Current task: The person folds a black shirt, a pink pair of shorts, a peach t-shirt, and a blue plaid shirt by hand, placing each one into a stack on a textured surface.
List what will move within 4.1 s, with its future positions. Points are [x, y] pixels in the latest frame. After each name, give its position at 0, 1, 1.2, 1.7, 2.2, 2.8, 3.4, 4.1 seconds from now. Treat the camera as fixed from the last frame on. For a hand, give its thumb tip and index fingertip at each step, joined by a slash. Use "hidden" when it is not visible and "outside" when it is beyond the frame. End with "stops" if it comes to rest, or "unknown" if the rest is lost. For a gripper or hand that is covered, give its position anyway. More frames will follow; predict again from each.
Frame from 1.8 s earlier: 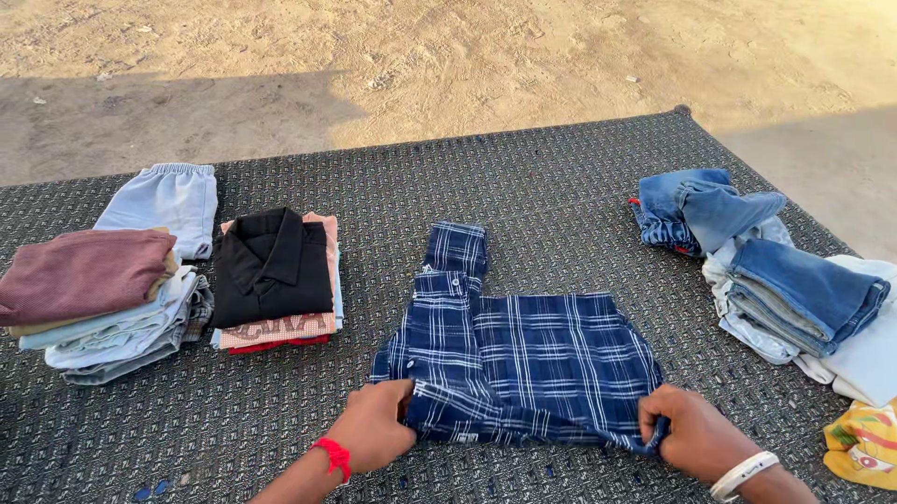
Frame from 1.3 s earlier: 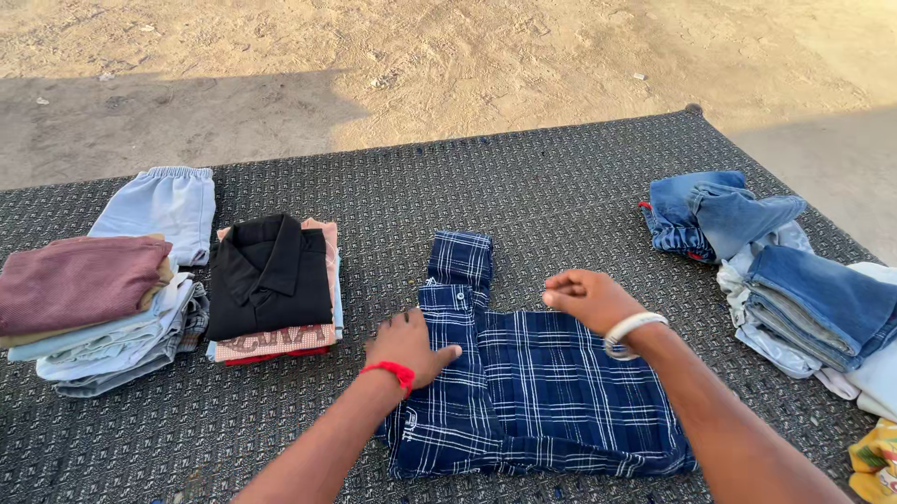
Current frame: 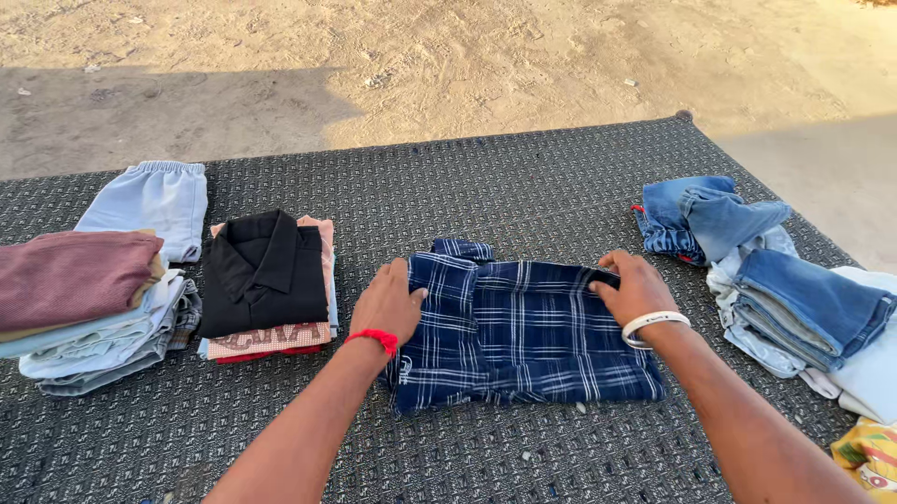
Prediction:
blue plaid shirt: [519, 333] [531, 394] [534, 405] [525, 400] [506, 390] [526, 380] [516, 374] [517, 402]
left hand: [427, 289]/[403, 277] [432, 404]/[419, 404] [430, 412]/[413, 407] [464, 394]/[408, 338] [456, 407]/[427, 348] [441, 316]/[419, 312] [494, 440]/[478, 399] outside/[440, 487]
right hand: [594, 287]/[607, 265] [619, 486]/[631, 491] [599, 441]/[621, 455] [489, 313]/[517, 269] [481, 241]/[492, 224] [575, 335]/[597, 316] [557, 446]/[549, 387] [605, 450]/[623, 463]

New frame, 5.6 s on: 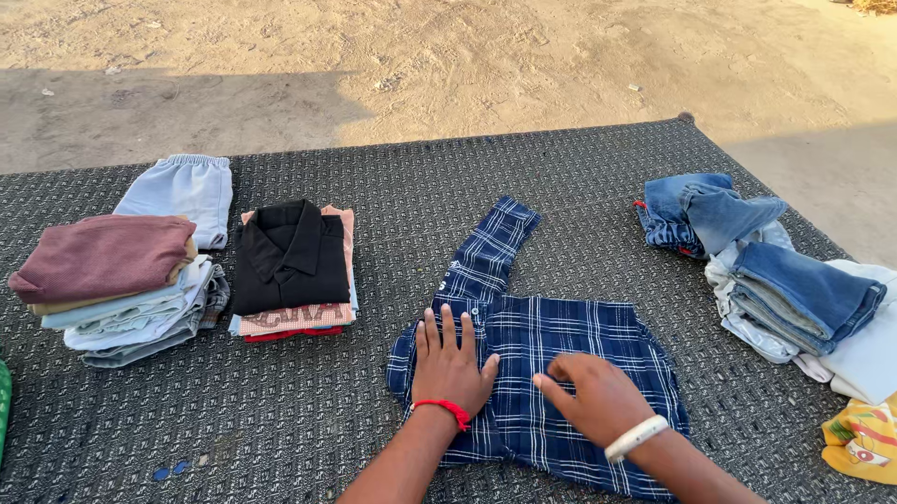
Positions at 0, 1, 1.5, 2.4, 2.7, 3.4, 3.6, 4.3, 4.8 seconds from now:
left hand: [495, 356]/[462, 308] [514, 372]/[476, 304] [511, 410]/[464, 353] [492, 355]/[478, 312] [492, 354]/[477, 312] [467, 367]/[460, 324] [430, 369]/[425, 345] [500, 380]/[483, 340] [474, 310]/[469, 275]
right hand: [537, 386]/[556, 383] [485, 305]/[496, 301] [481, 303]/[484, 303] [504, 231]/[506, 243] [520, 182]/[524, 188] [481, 371]/[476, 348] [480, 414]/[474, 391] [507, 348]/[521, 307] [608, 321]/[618, 280]

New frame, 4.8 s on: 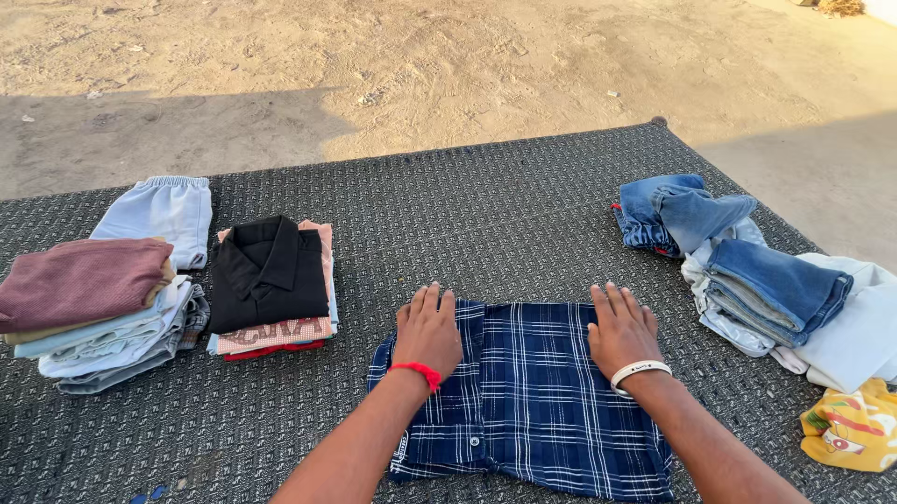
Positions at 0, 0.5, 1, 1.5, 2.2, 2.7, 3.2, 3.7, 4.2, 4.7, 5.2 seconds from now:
blue plaid shirt: [521, 392] [524, 399] [518, 407] [518, 407] [504, 375] [505, 369] [502, 377] [508, 375] [496, 372] [499, 342] [502, 341]
left hand: [453, 320]/[448, 284] [428, 329]/[442, 318] [483, 352]/[467, 316] [471, 386]/[449, 336] [409, 408]/[418, 385] [414, 362]/[412, 359] [441, 355]/[444, 327] [466, 352]/[452, 321] [462, 337]/[447, 331] [471, 334]/[455, 303] [487, 313]/[471, 288]
right hand: [589, 327]/[598, 285] [602, 352]/[602, 341] [487, 355]/[483, 316] [571, 372]/[606, 331] [558, 427]/[556, 411] [616, 370]/[622, 367] [614, 365]/[626, 349] [561, 365]/[590, 329] [592, 351]/[617, 362] [592, 315]/[615, 326] [593, 283]/[616, 297]

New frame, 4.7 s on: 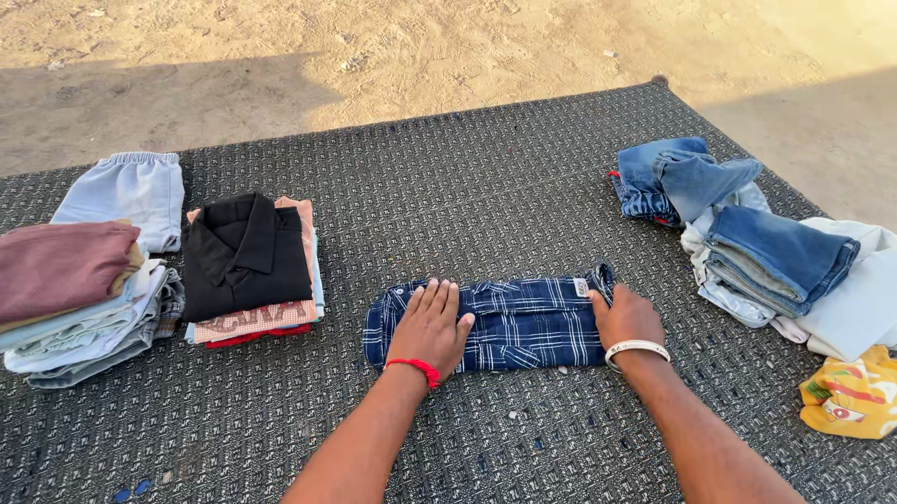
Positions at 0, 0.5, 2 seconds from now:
blue plaid shirt: [498, 323] [500, 322] [444, 329]
left hand: [468, 316]/[450, 285] [482, 294]/[466, 268] [427, 340]/[408, 302]
right hand: [593, 293]/[617, 303] [593, 259]/[618, 273] [471, 322]/[516, 298]

